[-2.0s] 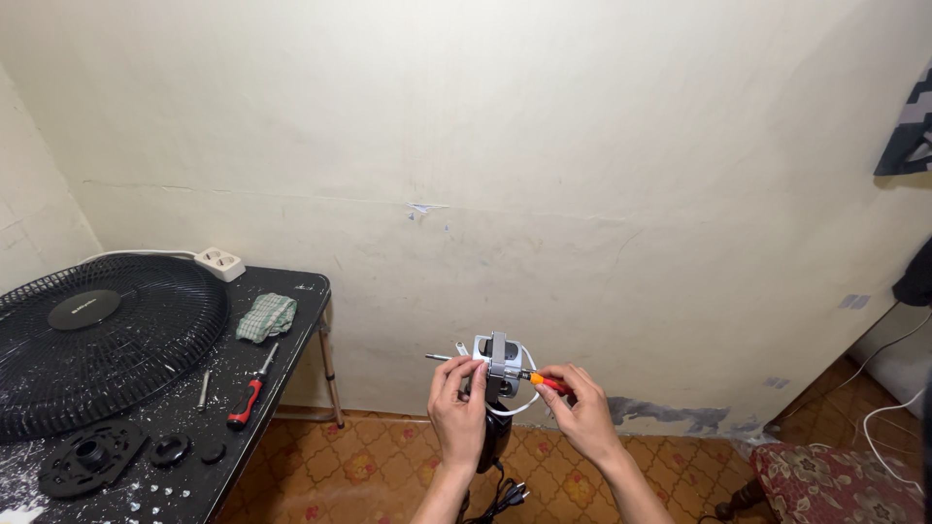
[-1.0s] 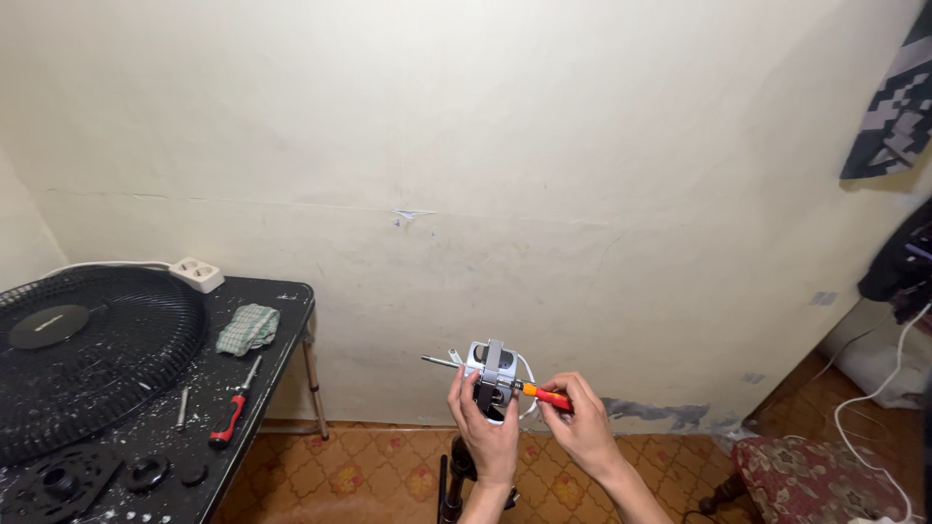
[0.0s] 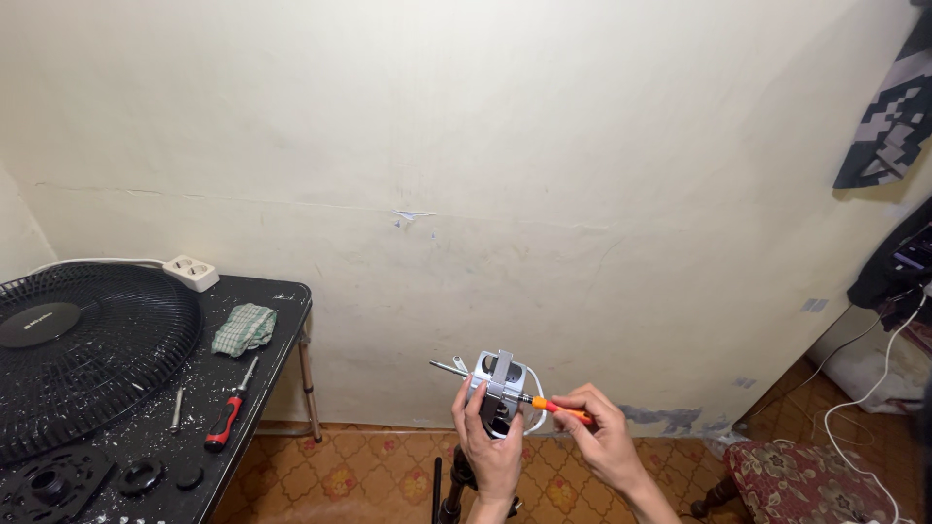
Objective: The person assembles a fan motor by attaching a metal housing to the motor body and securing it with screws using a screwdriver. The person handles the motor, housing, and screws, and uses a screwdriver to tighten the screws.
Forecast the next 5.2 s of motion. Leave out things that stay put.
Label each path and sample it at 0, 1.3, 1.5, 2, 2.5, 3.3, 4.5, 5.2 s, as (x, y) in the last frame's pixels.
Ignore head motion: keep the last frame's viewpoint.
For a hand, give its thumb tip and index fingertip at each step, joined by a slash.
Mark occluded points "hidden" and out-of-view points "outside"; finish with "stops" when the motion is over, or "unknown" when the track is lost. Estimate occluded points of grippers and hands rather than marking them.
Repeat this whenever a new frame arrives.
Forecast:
right hand: (558, 415)/(554, 404) (557, 417)/(553, 396) (551, 425)/(556, 388) (556, 431)/(546, 403) (556, 448)/(582, 374) (566, 435)/(564, 413) (555, 426)/(560, 408) (554, 427)/(556, 408)

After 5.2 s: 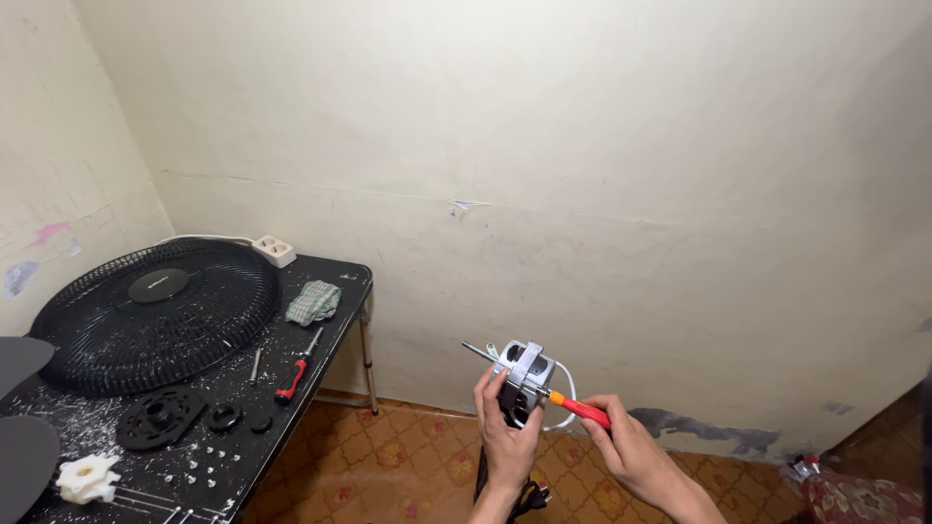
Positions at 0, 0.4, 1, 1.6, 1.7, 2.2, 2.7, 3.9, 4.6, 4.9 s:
left hand: (542, 403)/(505, 368) (541, 404)/(505, 367) (542, 407)/(505, 370) (543, 410)/(504, 371) (543, 411)/(504, 372) (544, 411)/(505, 374) (546, 412)/(507, 372) (544, 413)/(510, 367) (542, 423)/(510, 376) (544, 424)/(509, 377)
right hand: (587, 422)/(592, 405) (586, 431)/(588, 403) (595, 423)/(592, 397) (592, 439)/(594, 421) (593, 434)/(596, 421) (588, 436)/(583, 403) (580, 428)/(583, 414) (562, 428)/(567, 411) (555, 422)/(562, 405) (553, 421)/(564, 413)

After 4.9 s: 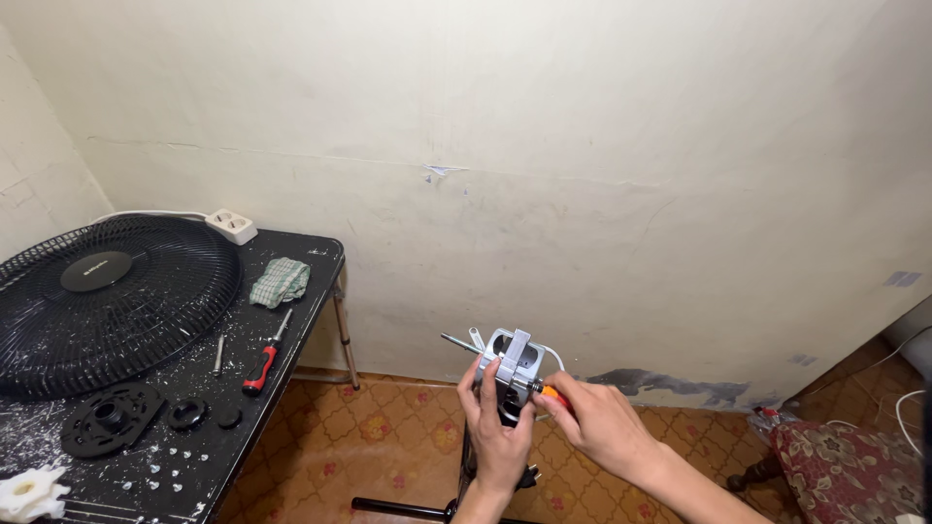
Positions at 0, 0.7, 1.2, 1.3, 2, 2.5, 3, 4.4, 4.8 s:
red and orange screwdriver: (552, 392) (551, 375) (571, 354) (570, 353) (566, 360) (573, 374) (567, 387) (574, 465) outside
left hand: (531, 402)/(494, 358) (503, 396)/(495, 303) (516, 363)/(506, 310) (513, 363)/(504, 313) (511, 372)/(500, 322) (508, 376)/(497, 323) (537, 412)/(494, 320) (526, 443)/(515, 400) (503, 468)/(498, 446)
right hand: (542, 401)/(552, 392) (554, 392)/(556, 371) (571, 371)/(571, 344) (565, 370)/(572, 346) (578, 357)/(578, 360) (567, 381)/(572, 361) (566, 394)/(560, 369) (535, 412)/(539, 399) (494, 439)/(498, 430)

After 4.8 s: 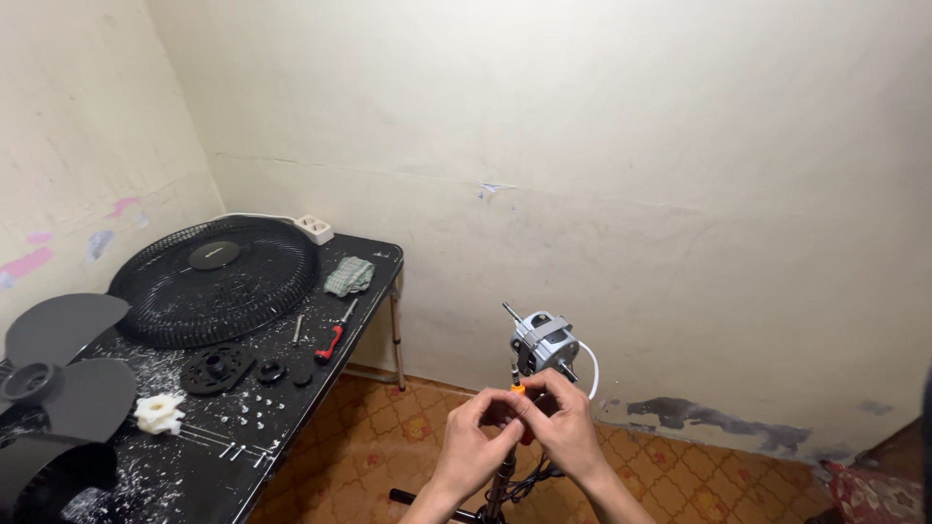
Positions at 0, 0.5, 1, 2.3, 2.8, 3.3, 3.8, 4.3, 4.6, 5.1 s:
red and orange screwdriver: (520, 399) (486, 380) (467, 346) (140, 515) (160, 499) (160, 499) (160, 499) (160, 499) hidden hidden
silver fan motor: (545, 342) (544, 343) (548, 346) (567, 344) (565, 341) (554, 340) (546, 340) (538, 334) stops
small silver screw: (227, 450) (227, 450) (227, 450) (227, 450) (227, 450) (234, 444) (233, 382) (424, 369) (522, 388) (567, 385)
left hand: (520, 420)/(517, 403) (489, 400)/(475, 372) (457, 390)/(441, 368) (203, 498)/(196, 496) (233, 455)/(230, 449) (236, 451)/(234, 450) (237, 398)/(237, 385) (425, 378)/(424, 372) (519, 397)/(516, 391) (551, 403)/(541, 392)
right hand: (515, 395)/(520, 391) (540, 375)/(566, 323) (533, 378)/(556, 326) (557, 368)/(585, 335) (556, 363)/(584, 329) (546, 366)/(574, 323) (552, 374)/(578, 317) (585, 384)/(590, 361) (550, 414)/(554, 394) (574, 390)/(571, 383)

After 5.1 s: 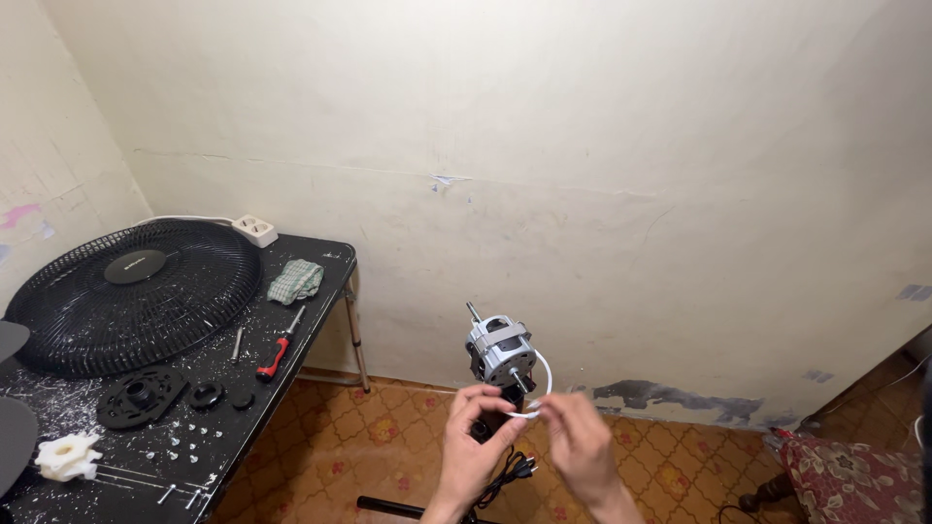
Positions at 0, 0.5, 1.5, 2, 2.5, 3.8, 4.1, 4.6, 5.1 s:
silver fan motor: (501, 349) (507, 349) (478, 334) (478, 342) (488, 346) (473, 338) (480, 342) (470, 340) (467, 339)
small silver screw: (536, 405) (521, 318) (520, 355) (523, 364) (533, 381) (523, 372) (529, 366) (530, 356) (531, 347)
left hand: (520, 423)/(509, 411) (517, 376)/(492, 316) (475, 359)/(447, 312) (472, 375)/(445, 323) (486, 381)/(458, 327) (454, 360)/(438, 322) (445, 356)/(447, 327) (432, 346)/(441, 318) (429, 349)/(444, 316)
right hand: (544, 405)/(540, 398) (524, 329)/(513, 320) (518, 363)/(515, 365) (523, 371)/(517, 370) (532, 390)/(528, 387) (520, 379)/(517, 381) (527, 371)/(517, 373) (503, 341)/(486, 340) (533, 352)/(521, 351)

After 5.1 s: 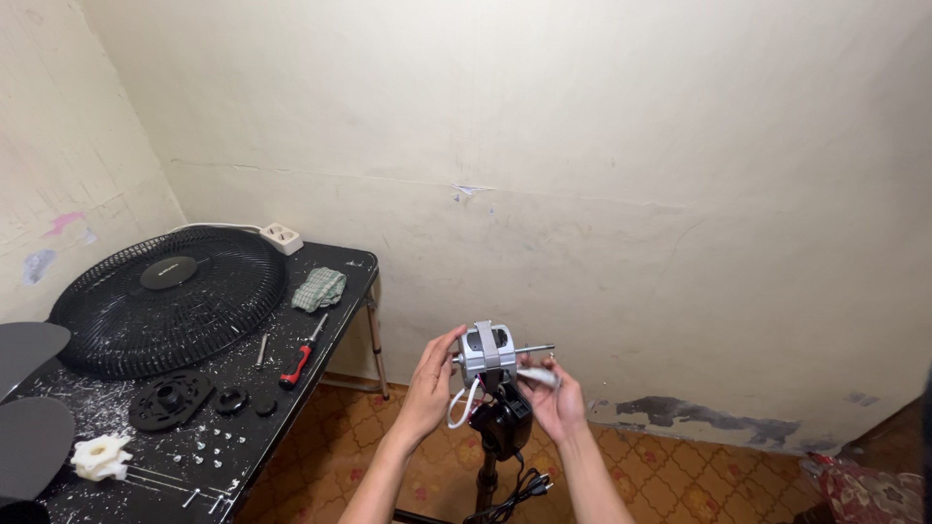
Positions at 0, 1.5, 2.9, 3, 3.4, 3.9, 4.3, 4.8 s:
silver fan motor: (486, 351) (497, 359) (478, 331) (480, 332) (485, 348) (485, 348) (498, 356) (505, 362)
small silver screw: (550, 360) (526, 414) (464, 430) (465, 433) (476, 440) (507, 424) (508, 394) (500, 401)
left hand: (448, 359)/(464, 326) (467, 383)/(453, 361) (436, 343)/(433, 336) (437, 349)/(432, 336) (437, 366)/(427, 345) (432, 378)/(428, 362) (463, 389)/(468, 377) (493, 402)/(504, 399)
right hand: (553, 365)/(540, 363) (532, 419)/(522, 405) (466, 436)/(474, 437) (468, 436)/(475, 436) (479, 444)/(481, 441) (508, 429)/(507, 425) (512, 404)/(496, 399) (511, 413)/(499, 406)

